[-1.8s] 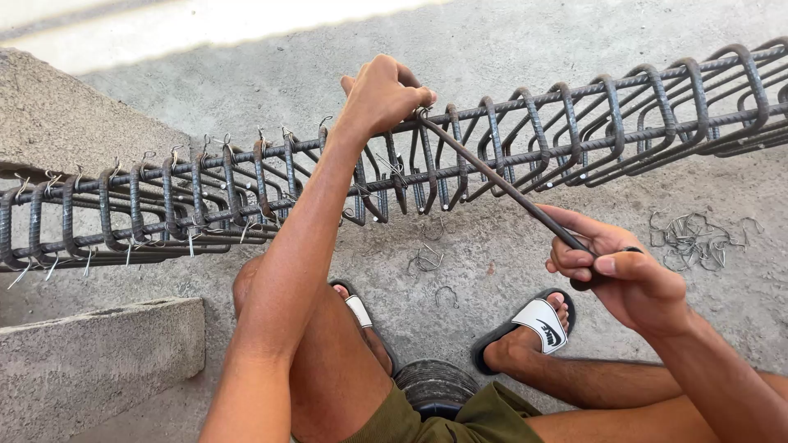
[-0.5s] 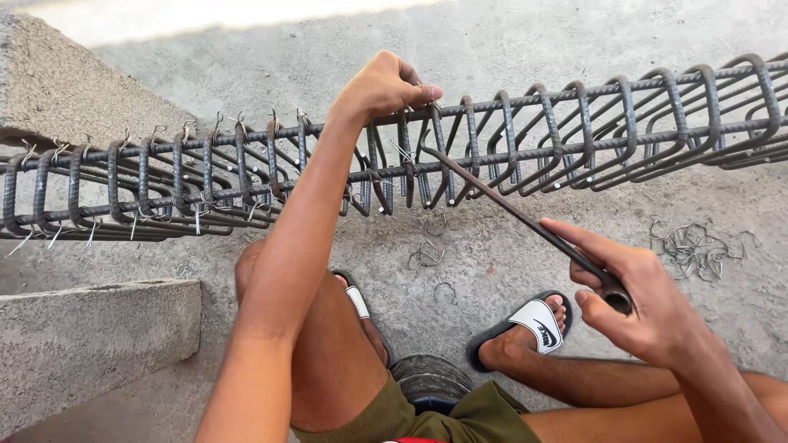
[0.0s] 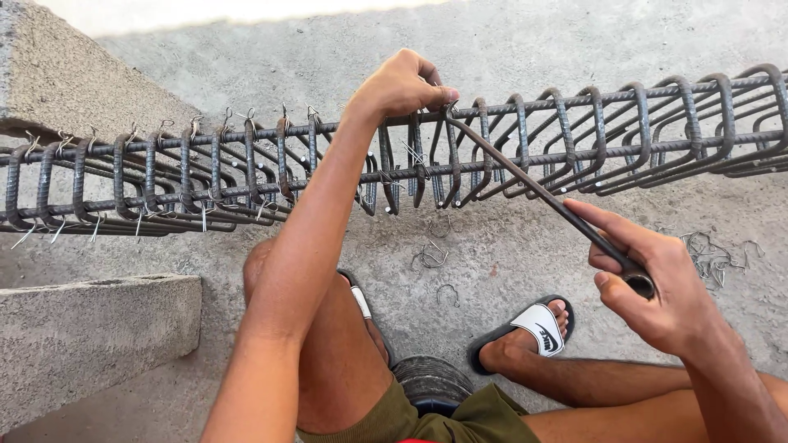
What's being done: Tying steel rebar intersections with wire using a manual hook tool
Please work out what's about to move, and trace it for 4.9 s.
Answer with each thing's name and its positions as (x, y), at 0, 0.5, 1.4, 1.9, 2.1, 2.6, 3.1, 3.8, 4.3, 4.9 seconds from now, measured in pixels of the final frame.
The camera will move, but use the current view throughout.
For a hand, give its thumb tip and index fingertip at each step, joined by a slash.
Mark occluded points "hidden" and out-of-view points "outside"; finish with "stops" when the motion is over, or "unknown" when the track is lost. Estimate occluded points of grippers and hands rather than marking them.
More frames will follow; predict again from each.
steel hook tool with T-handle: (560, 209) (557, 212) (555, 211) (561, 207) (562, 209) (556, 206) (549, 204) (546, 205) (584, 188) (595, 166)
left hand: (457, 98)/(438, 103) (459, 96)/(438, 101) (459, 96)/(436, 105) (458, 96)/(435, 104) (454, 94)/(438, 106) (456, 88)/(446, 104) (451, 88)/(445, 100) (453, 87)/(443, 102) (481, 73)/(449, 85) (480, 105)/(452, 101)
right hand: (609, 285)/(567, 208) (607, 285)/(564, 213) (608, 284)/(562, 213) (610, 282)/(570, 208) (618, 269)/(573, 209) (648, 237)/(568, 210) (640, 233)/(565, 211) (633, 245)/(559, 212) (706, 230)/(601, 196) (728, 211)/(616, 175)

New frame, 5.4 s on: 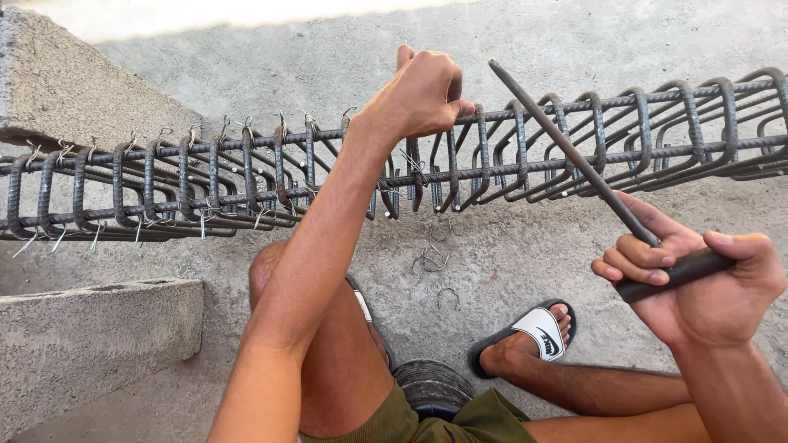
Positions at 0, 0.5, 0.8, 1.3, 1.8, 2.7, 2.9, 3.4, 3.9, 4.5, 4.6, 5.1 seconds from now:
steel hook tool with T-handle: (593, 178) (589, 180) (586, 180) (583, 180) (562, 184) (514, 157) (513, 148) (474, 162) (473, 162) (489, 163) (491, 164) (466, 172)
left hand: (476, 112)/(451, 113) (474, 114)/(445, 107) (472, 122)/(436, 110) (467, 115)/(444, 109) (478, 117)/(445, 103) (463, 173)/(466, 141) (459, 158)/(461, 136) (443, 152)/(443, 131) (438, 103)/(432, 106) (440, 97)/(434, 104) stops
right hand: (726, 228)/(615, 190) (721, 225)/(612, 186) (717, 226)/(607, 188) (710, 228)/(604, 197) (648, 227)/(579, 186) (548, 191)/(524, 156) (549, 191)/(525, 155) (473, 241)/(481, 201) (474, 235)/(471, 197) (495, 222)/(479, 185) (499, 224)/(482, 186) (467, 247)/(460, 205)

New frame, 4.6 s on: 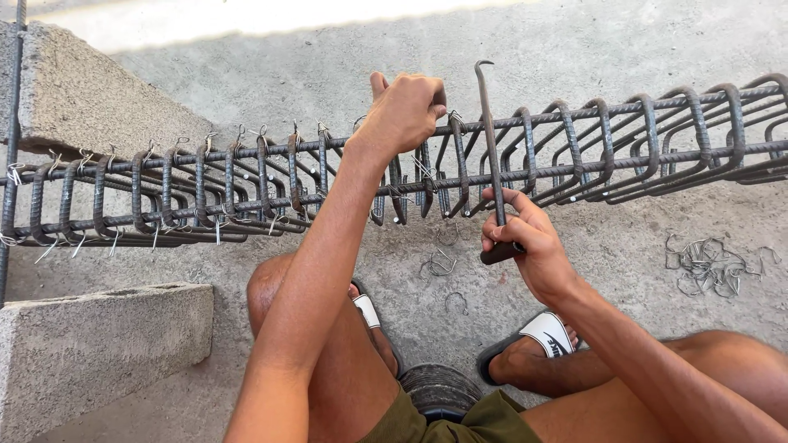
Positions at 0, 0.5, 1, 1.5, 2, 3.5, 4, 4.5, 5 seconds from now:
steel hook tool with T-handle: (495, 172) (470, 180) (479, 177) (480, 172) (471, 177) (453, 175) (476, 176) (471, 176) (478, 168)
left hand: (444, 108)/(440, 114) (445, 106)/(442, 109) (447, 109)/(443, 109) (447, 106)/(441, 109) (446, 107)/(439, 109) (411, 87)/(406, 88) stops
right hand: (503, 232)/(485, 194) (471, 255)/(463, 213) (466, 257)/(465, 218) (466, 258)/(465, 219) (463, 258)/(460, 222) (453, 256)/(446, 217) (465, 247)/(462, 216) (465, 249)/(460, 212) (476, 248)/(471, 212)

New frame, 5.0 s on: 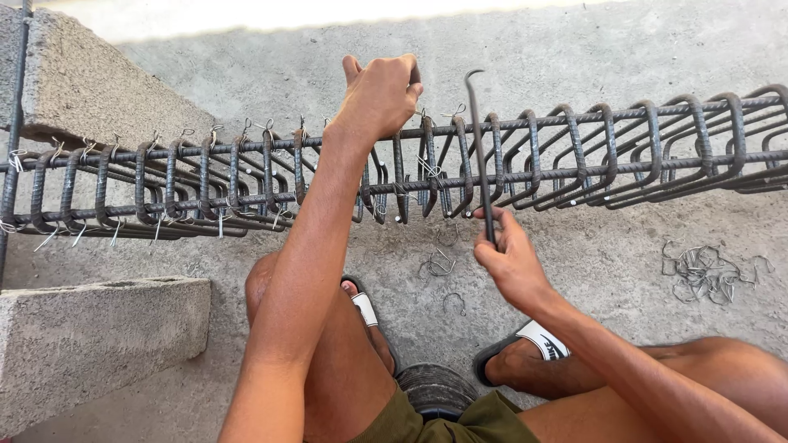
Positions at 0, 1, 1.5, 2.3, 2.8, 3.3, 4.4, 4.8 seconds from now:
steel hook tool with T-handle: (483, 170) (480, 189) (495, 184) (492, 189) (511, 188) (516, 197) (563, 172) (549, 165)
left hand: (418, 88)/(413, 88) (432, 92)/(420, 90) (477, 209)/(458, 123) (473, 217)/(464, 116) (432, 277)/(427, 267) (415, 281)/(413, 278) (449, 285)/(449, 286) (444, 295)/(441, 295)
right hand: (478, 249)/(474, 213) (467, 268)/(466, 235) (482, 261)/(483, 222) (482, 259)/(480, 222) (505, 247)/(497, 206) (522, 254)/(503, 216) (572, 206)/(544, 180) (544, 179)/(549, 159)

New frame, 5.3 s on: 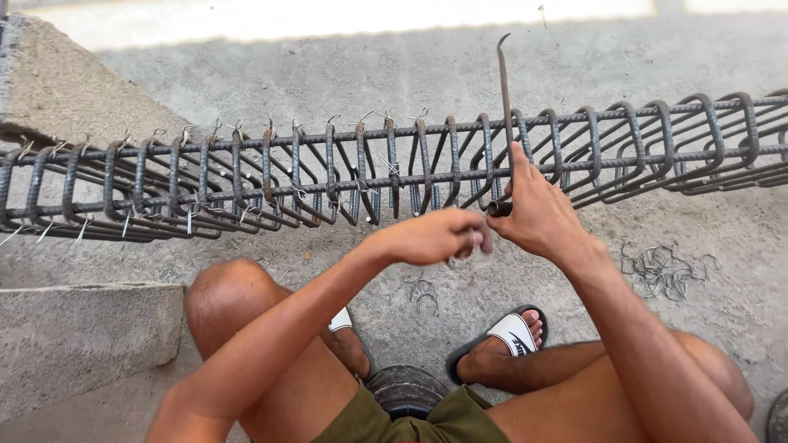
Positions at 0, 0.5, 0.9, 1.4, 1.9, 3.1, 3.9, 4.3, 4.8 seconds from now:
bent piece of silver tie wire: (465, 252) (473, 237) (465, 230) (467, 202) (492, 194) (481, 193) (487, 200) (483, 204) (484, 210)
left hand: (480, 233)/(486, 253) (478, 192)/(492, 190) (464, 179)/(481, 178) (464, 171)/(483, 189) (471, 169)/(454, 207) (468, 170)/(458, 207) (480, 182)/(469, 217) (478, 189)/(467, 223) (482, 196)/(470, 230)
right hand: (491, 213)/(522, 146) (511, 219)/(522, 154) (538, 215)/(525, 168) (496, 231)/(493, 226) (519, 208)/(501, 255) (488, 211)/(490, 218) (491, 208)/(483, 191) (485, 214)/(484, 197) (486, 220)/(489, 217)

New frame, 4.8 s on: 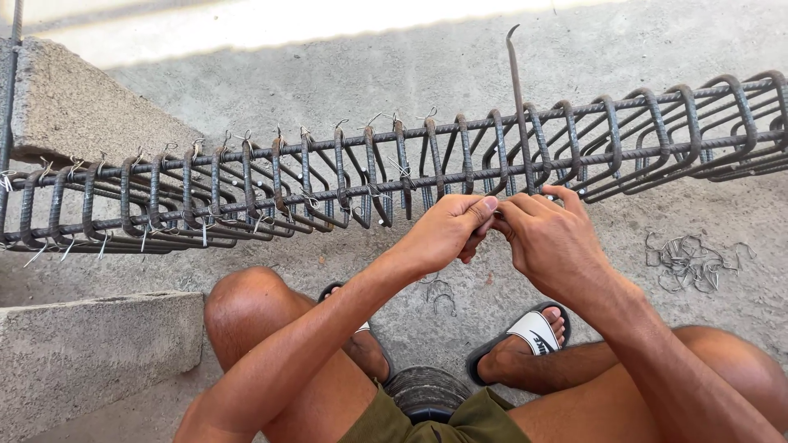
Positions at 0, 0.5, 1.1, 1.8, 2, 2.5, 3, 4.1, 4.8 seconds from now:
bent piece of silver tie wire: (496, 213) (493, 227) (502, 234) (506, 237) (506, 240) (494, 207) (493, 208) (500, 201) (512, 231)
left hand: (493, 198)/(482, 234) (490, 210)/(468, 248) (497, 227)/(472, 261) (493, 239)/(487, 263) (496, 241)/(483, 262) (479, 191)/(450, 232) (480, 197)/(454, 237) (470, 185)/(482, 231) (490, 234)/(453, 261)
right hand: (498, 223)/(502, 219) (508, 227)/(506, 225) (531, 243)/(512, 244) (509, 246)/(518, 272) (509, 243)/(536, 274) (508, 224)/(505, 212) (513, 210)/(515, 212) (529, 208)/(534, 201) (545, 217)/(542, 216)

